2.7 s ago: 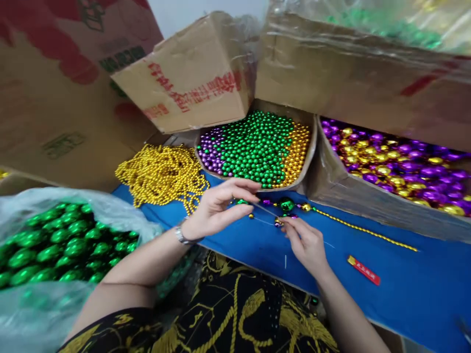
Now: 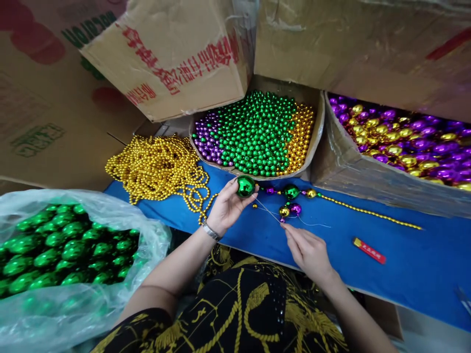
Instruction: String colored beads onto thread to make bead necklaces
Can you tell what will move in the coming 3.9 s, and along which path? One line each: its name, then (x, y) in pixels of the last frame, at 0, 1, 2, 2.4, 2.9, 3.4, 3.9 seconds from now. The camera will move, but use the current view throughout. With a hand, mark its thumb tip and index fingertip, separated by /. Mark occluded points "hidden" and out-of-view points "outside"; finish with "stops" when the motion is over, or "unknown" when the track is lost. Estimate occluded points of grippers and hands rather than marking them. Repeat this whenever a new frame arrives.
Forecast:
long beading needle: (269, 213) (275, 209) (297, 190) (308, 188) (299, 190) (309, 205) (337, 205)
partly strung bead necklace: (284, 212) (289, 212) (297, 209) (302, 211) (302, 213) (301, 215) (330, 219)
large green bead: (245, 186) (267, 192) (317, 203) (330, 202) (323, 207) (331, 219) (364, 228)
small gold bead: hidden hidden hidden (298, 154) (293, 169) (313, 200) hidden
left hand: (239, 181)/(242, 179) (266, 202)/(257, 184) (297, 160)/(300, 162) (299, 152)/(303, 149) (297, 167)/(290, 166) (319, 201)/(313, 192) (369, 204)/(367, 205)
right hand: (290, 236)/(280, 225) (290, 227)/(282, 219) (314, 224)/(309, 220) (321, 223)/(315, 218) (317, 226)/(310, 220) (322, 232)/(315, 231) (340, 225)/(333, 212)

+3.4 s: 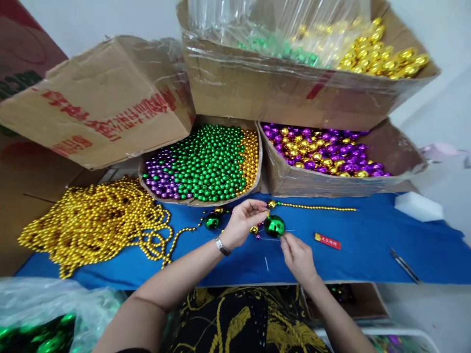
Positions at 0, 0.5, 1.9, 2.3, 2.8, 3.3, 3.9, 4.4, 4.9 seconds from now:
long beading needle: (268, 217) (286, 210) (341, 209) (394, 203) (397, 207) (328, 219) (257, 231) (258, 231) (262, 239)
partly strung bead necklace: (255, 230) (262, 229) hidden hidden hidden (210, 240) hidden hidden (216, 232)
large green bead: (274, 227) (278, 231) hidden hidden (248, 247) (245, 241) stops
small gold bead: (266, 212) hidden (321, 236) (290, 238) (257, 240) stops
medium purple bead: hidden hidden (299, 255) (241, 243) (240, 238) (227, 239) (230, 213) (231, 215) (241, 228)
left hand: (268, 212)/(264, 205) (296, 206)/(296, 207) (301, 274)/(301, 256) (244, 256)/(241, 242) (246, 249)/(247, 241) (233, 244)/(233, 232) (226, 211)/(232, 208) (229, 214)/(231, 209) (242, 228)/(240, 216)
right hand: (283, 239)/(278, 239) (292, 228)/(285, 218) (337, 214)/(326, 212) (370, 215)/(365, 216) (404, 210)/(392, 206) (418, 204)/(400, 198) (279, 253)/(270, 246) stops

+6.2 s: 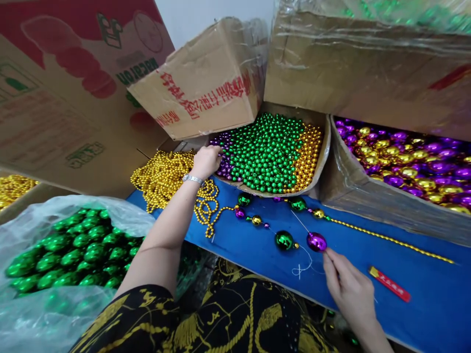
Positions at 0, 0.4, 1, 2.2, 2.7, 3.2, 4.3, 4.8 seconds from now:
long beading needle: (302, 225) (301, 220) (300, 220) (307, 218) (338, 215) (360, 210) (320, 213) hidden
medium purple bead: (316, 241) (316, 239) (315, 237) (318, 232) (354, 237) (371, 235) (329, 231) (313, 228)
small green bead: hidden hidden hidden (306, 204) (345, 225) (365, 221) (321, 216) (309, 218)
medium gold bead: hidden hidden hidden hidden hidden (391, 162) (318, 201) (304, 208)
left hand: (220, 158)/(222, 154) (237, 160)/(238, 159) (257, 170)/(261, 169) (309, 208)/(313, 196) (377, 159)/(384, 167) (399, 158)/(397, 152) (319, 201)/(317, 191) (310, 215)/(309, 199)
right hand: (325, 259)/(323, 253) (324, 256)/(322, 249) (325, 253)/(319, 245) (333, 248)/(325, 241) (367, 251)/(354, 247) (379, 253)/(371, 247) (336, 246)/(331, 240) (319, 237)/(319, 228)

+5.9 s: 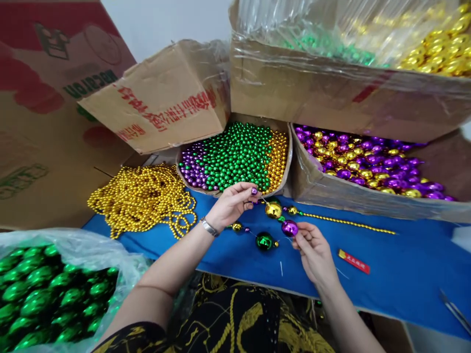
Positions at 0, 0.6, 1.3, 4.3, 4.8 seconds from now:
long beading needle: (265, 200) (267, 204) hidden (265, 218) (260, 217)
medium purple bead: (289, 228) (291, 230) (300, 237) (273, 240) (273, 240)
small green bead: (282, 219) (282, 221) (293, 231) hidden hidden
medium gold bead: (274, 209) (273, 212) (288, 226) hidden hidden
small purple bead: (255, 191) (261, 197) (285, 218) hidden hidden
left hand: (254, 190)/(255, 188) (262, 197)/(260, 192) (289, 217)/(285, 215) (133, 263)/(129, 266) (137, 271)/(137, 269)
right hand: (297, 233)/(296, 226) (299, 235)/(299, 230) (302, 242)/(302, 232) (279, 237)/(271, 235) (276, 235)/(269, 235)

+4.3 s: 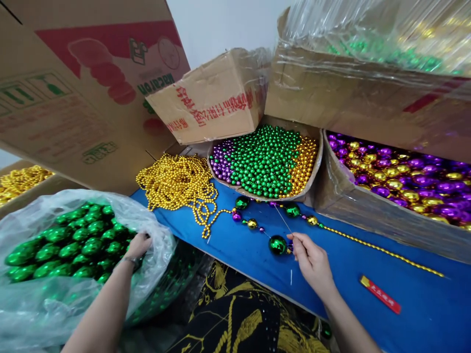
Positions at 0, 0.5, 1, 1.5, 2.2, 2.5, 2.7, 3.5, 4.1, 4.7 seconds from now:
long beading needle: (283, 220) (278, 217) (281, 217) (267, 224) (281, 222) (278, 231) (278, 231) (286, 239) (282, 212) (295, 211)
large green bead: hidden hidden (135, 239) (239, 200) (252, 203) (255, 204) (256, 205) (276, 226) (295, 230) (305, 232)
left hand: (160, 235)/(156, 237) (162, 242)/(162, 241) (145, 241)/(140, 235) (230, 197)/(240, 192) (244, 196)/(251, 196) (247, 196)/(253, 196) (249, 196)/(255, 197) (273, 228)/(272, 213) (234, 176)/(234, 169) (234, 161)/(235, 158)
right hand: (295, 241)/(287, 238) (293, 238)/(285, 237) (290, 241)/(283, 235) (286, 251)/(280, 244) (299, 253)/(294, 245) (297, 259)/(290, 251) (297, 258)/(290, 250) (294, 251)/(288, 244) (301, 247)/(297, 248) (312, 247)/(306, 247)

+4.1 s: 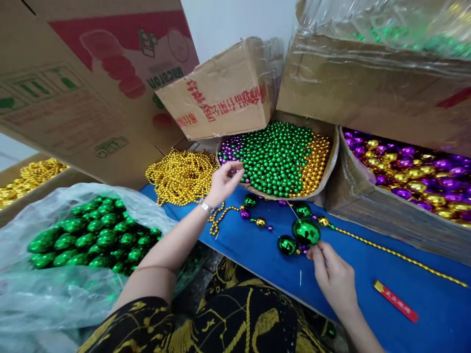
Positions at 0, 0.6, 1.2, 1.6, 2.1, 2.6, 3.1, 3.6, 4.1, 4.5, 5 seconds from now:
long beading needle: (294, 213) (308, 213) (320, 215) (318, 214) (315, 208) (320, 222) (359, 240) (387, 231) (397, 229) (346, 226) (326, 231)
large green bead: (306, 231) (316, 235) (327, 238) (326, 238) (323, 233) (325, 237) (338, 257) (342, 260) stops
small gold bead: hidden hidden hidden hidden (311, 191) (323, 224) (338, 237) (356, 252) (378, 270) hidden hidden
medium purple bead: hidden hidden hidden hidden hidden hidden hidden hidden (404, 170) (334, 190) (314, 198)
left hand: (245, 174)/(246, 167) (244, 159)/(245, 156) (301, 190)/(303, 193) (298, 193)/(300, 197) (310, 188)/(313, 187) (328, 215)/(330, 205) (373, 235)/(369, 237) (444, 194)/(444, 197) (406, 171)/(410, 175) (335, 185)/(334, 181) (314, 194)/(314, 191)
right hand: (315, 250)/(310, 251) (326, 251)/(320, 250) (340, 257)/(333, 258) (336, 256)/(331, 258) (338, 253)/(332, 251) (344, 258)/(337, 251) (362, 262)/(358, 245) (384, 259)/(368, 243) (389, 262)/(372, 247) (366, 264)/(353, 252) (345, 264)/(335, 252)

